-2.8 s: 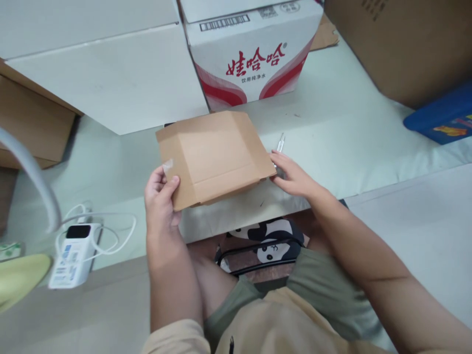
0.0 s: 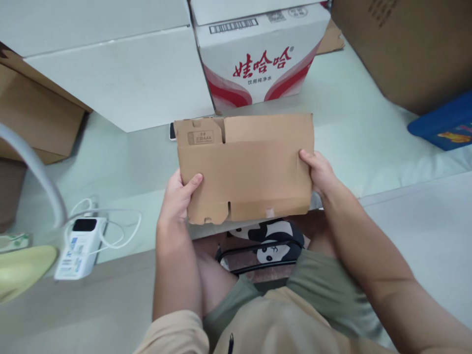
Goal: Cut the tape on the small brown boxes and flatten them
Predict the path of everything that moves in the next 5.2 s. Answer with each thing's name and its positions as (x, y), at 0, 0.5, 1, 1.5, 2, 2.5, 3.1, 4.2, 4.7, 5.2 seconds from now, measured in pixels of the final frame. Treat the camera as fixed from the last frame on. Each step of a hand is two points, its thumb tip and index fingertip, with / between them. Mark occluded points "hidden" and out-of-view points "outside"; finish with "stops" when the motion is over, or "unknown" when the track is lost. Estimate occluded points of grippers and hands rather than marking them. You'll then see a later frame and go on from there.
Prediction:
small brown cardboard box: (245, 167) (366, 144) hidden hidden hidden hidden hidden hidden hidden hidden
small brown cardboard box: (37, 118) (37, 118) (37, 118) (37, 118) (37, 118) outside (215, 166) (256, 168) (250, 171) (239, 143)
left hand: (203, 174)/(197, 166) (204, 164)/(207, 168) (215, 162)/(216, 166) (182, 173)/(179, 170) (109, 192)/(110, 193) (74, 197)/(94, 204) (47, 216)/(46, 201) (190, 173)/(200, 176) (217, 184)/(214, 179) (167, 176)/(166, 170)
right hand: (299, 152)/(290, 155) (401, 172)/(412, 175) unknown

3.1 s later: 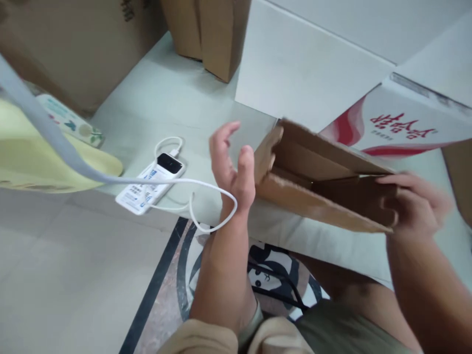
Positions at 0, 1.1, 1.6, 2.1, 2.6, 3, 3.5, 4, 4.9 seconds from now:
white utility knife: (363, 211) (363, 211) (363, 211) (363, 211) (363, 211) (363, 211) (363, 211) (375, 205) hidden
small brown cardboard box: (324, 182) (434, 225) (412, 219) outside (461, 202) (424, 200) (431, 204) (430, 205) (400, 198)
left hand: (249, 149)/(245, 132) (346, 183)/(338, 189) (357, 207)/(345, 199) (302, 168)/(301, 162) (326, 185)/(321, 193) (329, 206)/(323, 211) (382, 229)/(383, 210) (376, 226)/(385, 208) (386, 241)/(389, 222)
right hand: (383, 185)/(372, 180) (451, 250)/(449, 224) (448, 239)/(417, 222) (408, 236)/(380, 201) (434, 248)/(431, 213) (434, 238)/(420, 226) (422, 229)/(396, 222) (367, 212)/(362, 206) unknown

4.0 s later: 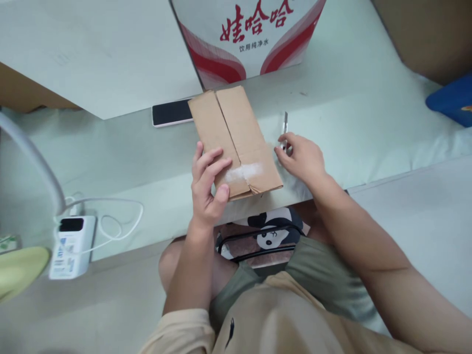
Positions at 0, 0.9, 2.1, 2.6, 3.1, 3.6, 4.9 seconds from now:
white utility knife: (285, 136) hidden (280, 216) (284, 221) (281, 224) (281, 233) (286, 240)
left hand: (228, 186)/(233, 160) (248, 193)/(246, 171) (252, 190)/(243, 176) (251, 191)/(243, 175) (251, 191)/(242, 177) (251, 192)/(243, 176) (254, 189)/(246, 174)

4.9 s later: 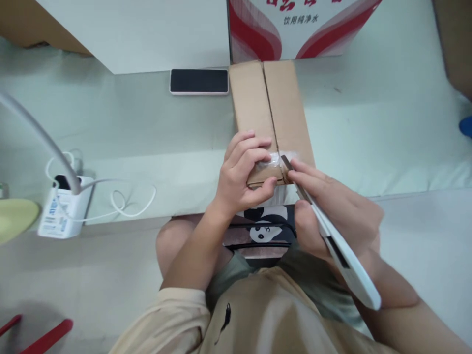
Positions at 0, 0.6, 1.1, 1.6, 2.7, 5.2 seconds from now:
white utility knife: (332, 234) (330, 229) (326, 232) (360, 166) (312, 146) (312, 146)
small brown cardboard box: (271, 120) (269, 118) (269, 119) (258, 117) (275, 116) (240, 112)
left hand: (278, 178)/(270, 160) (284, 177)/(275, 163) (288, 178)/(273, 162) (252, 175)/(237, 139) (219, 148)/(212, 134) (202, 126)/(197, 122)
right hand: (304, 200)/(288, 173) (295, 198)/(281, 172) (292, 195)/(271, 175) (324, 158)/(313, 146) (295, 172)/(315, 121) (373, 115)/(325, 124)

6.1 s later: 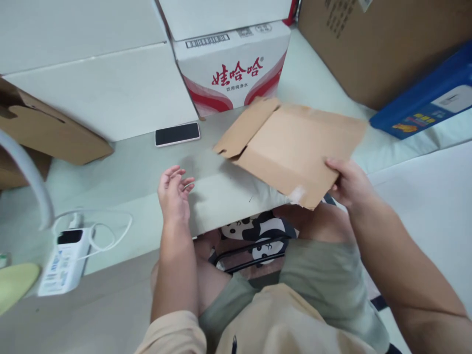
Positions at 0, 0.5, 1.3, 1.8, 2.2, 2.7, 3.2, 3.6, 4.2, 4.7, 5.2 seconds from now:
small brown cardboard box: (291, 149) (321, 44) hidden hidden hidden hidden hidden hidden hidden hidden hidden
small brown cardboard box: (55, 128) (55, 128) (55, 128) (39, 128) (50, 150) (190, 198) (204, 185) (211, 185) (215, 181) (197, 196) (236, 153)
left hand: (181, 174)/(176, 169) (189, 173)/(188, 173) (102, 201)/(114, 200) (56, 223)/(75, 222) (74, 220)/(79, 224) (110, 197)/(98, 190) (132, 187)/(130, 173) (174, 178)/(170, 162) (173, 181)/(176, 170) (150, 206)/(149, 191) unknown
right hand: (320, 160)/(319, 164) (310, 92)/(314, 90) (189, 169)/(176, 167) (51, 148)/(13, 124) (63, 149)/(60, 154) (232, 206)/(209, 210) (239, 190)/(245, 161) (254, 194)/(240, 188) (266, 181)/(248, 171) (264, 176)/(250, 175) (284, 203)/(262, 178)

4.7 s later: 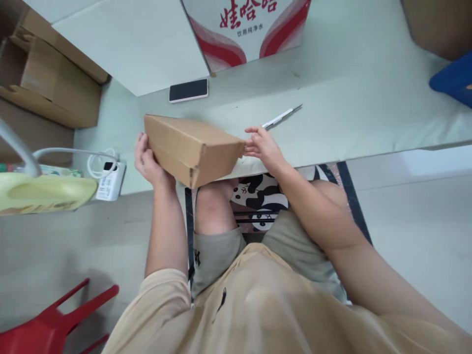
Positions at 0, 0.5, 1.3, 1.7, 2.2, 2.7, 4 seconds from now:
white utility knife: (281, 117) (281, 117) (281, 117) (286, 123) (272, 139) (245, 168) (251, 173)
small brown cardboard box: (193, 149) (221, 88) (224, 131) (226, 127) (230, 127) (228, 127) (224, 127)
right hand: (247, 133)/(240, 134) (247, 154)/(234, 130) (260, 129)/(249, 120) (273, 130)/(266, 128) unknown

